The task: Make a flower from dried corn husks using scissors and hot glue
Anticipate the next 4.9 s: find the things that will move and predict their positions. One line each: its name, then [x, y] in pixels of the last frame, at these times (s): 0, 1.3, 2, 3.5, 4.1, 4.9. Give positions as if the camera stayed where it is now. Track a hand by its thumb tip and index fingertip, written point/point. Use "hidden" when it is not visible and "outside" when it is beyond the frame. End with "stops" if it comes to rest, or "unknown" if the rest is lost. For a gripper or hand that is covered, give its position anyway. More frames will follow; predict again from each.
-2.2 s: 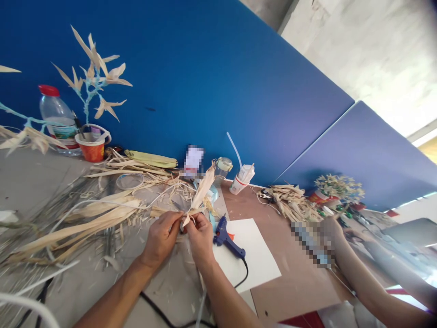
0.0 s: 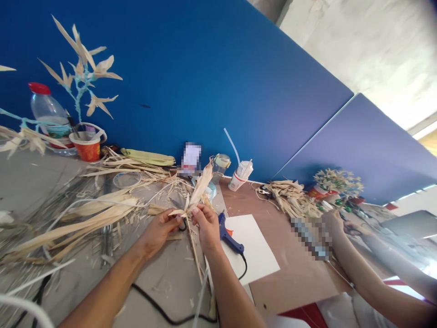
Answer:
small corn husk flower: [183, 211] [178, 215] [174, 209] [182, 213] [185, 216] [183, 220]
thin wooden stick: [195, 253] [195, 253] [199, 247] [201, 243] stops
left hand: [186, 217]/[186, 219] [180, 218]/[179, 216] [176, 214]/[174, 212] [180, 216]/[178, 218] [181, 218]/[180, 220] [179, 223]/[179, 224]
right hand: [194, 208]/[191, 210] [206, 203]/[207, 211] [196, 228]/[190, 218] [189, 211]/[190, 224] [190, 211]/[186, 225] [189, 214]/[197, 231]

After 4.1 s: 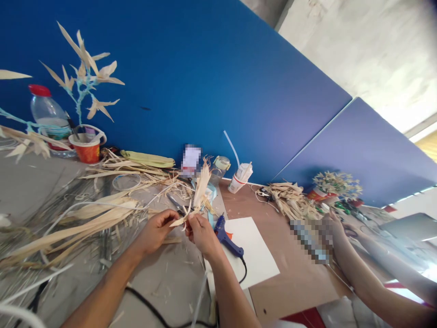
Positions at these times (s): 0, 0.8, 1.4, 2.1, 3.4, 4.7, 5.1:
small corn husk flower: [184, 219] [182, 224] [175, 210] [180, 219] [182, 217] [170, 204] [170, 205]
thin wooden stick: [201, 251] [203, 249] [197, 242] [197, 250] [196, 251] hidden [194, 231]
left hand: [181, 221]/[179, 223] [178, 226]/[178, 227] [174, 217]/[174, 218] [178, 219]/[180, 221] [180, 218]/[180, 221] [171, 212]/[169, 210] [171, 211]/[170, 211]
right hand: [189, 214]/[186, 228] [189, 217]/[196, 234] [196, 205]/[183, 225] [186, 215]/[187, 236] [186, 210]/[178, 231] unknown

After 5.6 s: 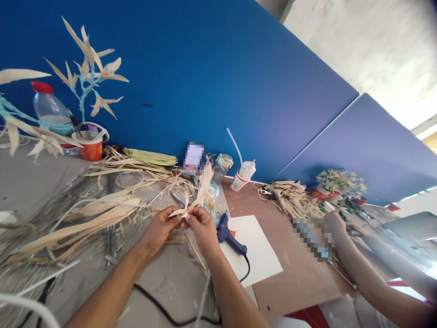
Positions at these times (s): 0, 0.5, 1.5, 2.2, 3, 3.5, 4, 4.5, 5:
small corn husk flower: [184, 211] [187, 211] [184, 210] [183, 213] [170, 201] [165, 197] stops
blue hot glue gun: [228, 235] [228, 235] [228, 235] [228, 235] [228, 235] [225, 232] [240, 222] [208, 218] [195, 221]
left hand: [186, 216]/[185, 217] [186, 217]/[186, 217] [180, 215]/[182, 214] [181, 214]/[182, 215] [173, 207]/[170, 207] [169, 203]/[165, 205] stops
right hand: [187, 215]/[187, 216] [187, 216]/[187, 220] [191, 213]/[191, 216] [189, 212]/[191, 218] [210, 212]/[206, 207] [233, 249]/[230, 233] [245, 236]/[241, 223] [196, 230]/[196, 219] [187, 231]/[186, 224]

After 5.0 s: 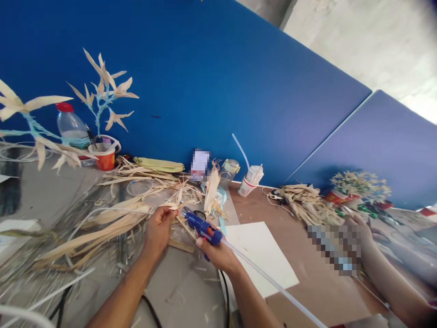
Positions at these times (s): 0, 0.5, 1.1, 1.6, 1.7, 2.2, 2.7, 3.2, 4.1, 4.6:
right hand: [196, 239]/[195, 231] [196, 236]/[194, 228] [194, 237]/[197, 238] [194, 237]/[197, 239] stops

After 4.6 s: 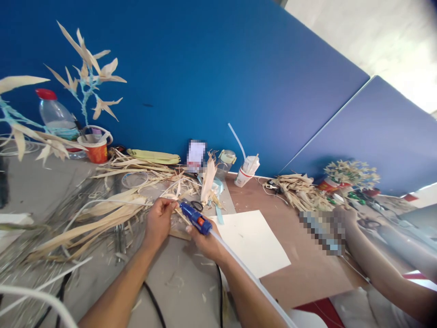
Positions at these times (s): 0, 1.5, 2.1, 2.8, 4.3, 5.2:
small corn husk flower: [175, 196] [169, 196] [175, 201] [183, 207] [184, 207] [184, 202]
blue hot glue gun: [195, 218] [230, 227] [235, 233] stops
left hand: [176, 202]/[174, 204] [173, 200]/[171, 201] [180, 204]/[178, 203] [184, 209]/[183, 210] [188, 212]/[188, 210] [186, 208]/[178, 201]
right hand: [189, 226]/[193, 230] [237, 240]/[231, 229] [186, 208]/[181, 204] [187, 212]/[187, 210] [191, 211]/[186, 215] [197, 203]/[195, 204]

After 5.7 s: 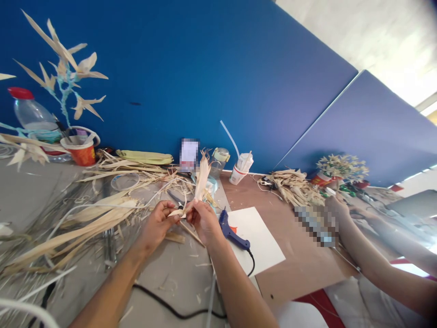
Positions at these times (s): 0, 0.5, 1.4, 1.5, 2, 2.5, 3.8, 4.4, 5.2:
small corn husk flower: [180, 211] [179, 209] [183, 208] [184, 208] [181, 215] [180, 216] [180, 209] [189, 205] [189, 204]
left hand: [182, 214]/[174, 206] [181, 210]/[175, 200] [182, 216]/[183, 212] [180, 215]/[183, 211] [181, 219]/[182, 220] [181, 220]/[182, 220] [179, 212]/[174, 192] [173, 208]/[170, 207] [179, 214]/[177, 215]
right hand: [193, 200]/[190, 208] [186, 204]/[187, 211] [190, 200]/[190, 210] [191, 199]/[191, 209] [187, 204]/[188, 215] [189, 203]/[189, 215] [178, 213]/[178, 210] [192, 208]/[191, 211] [193, 207]/[191, 210]

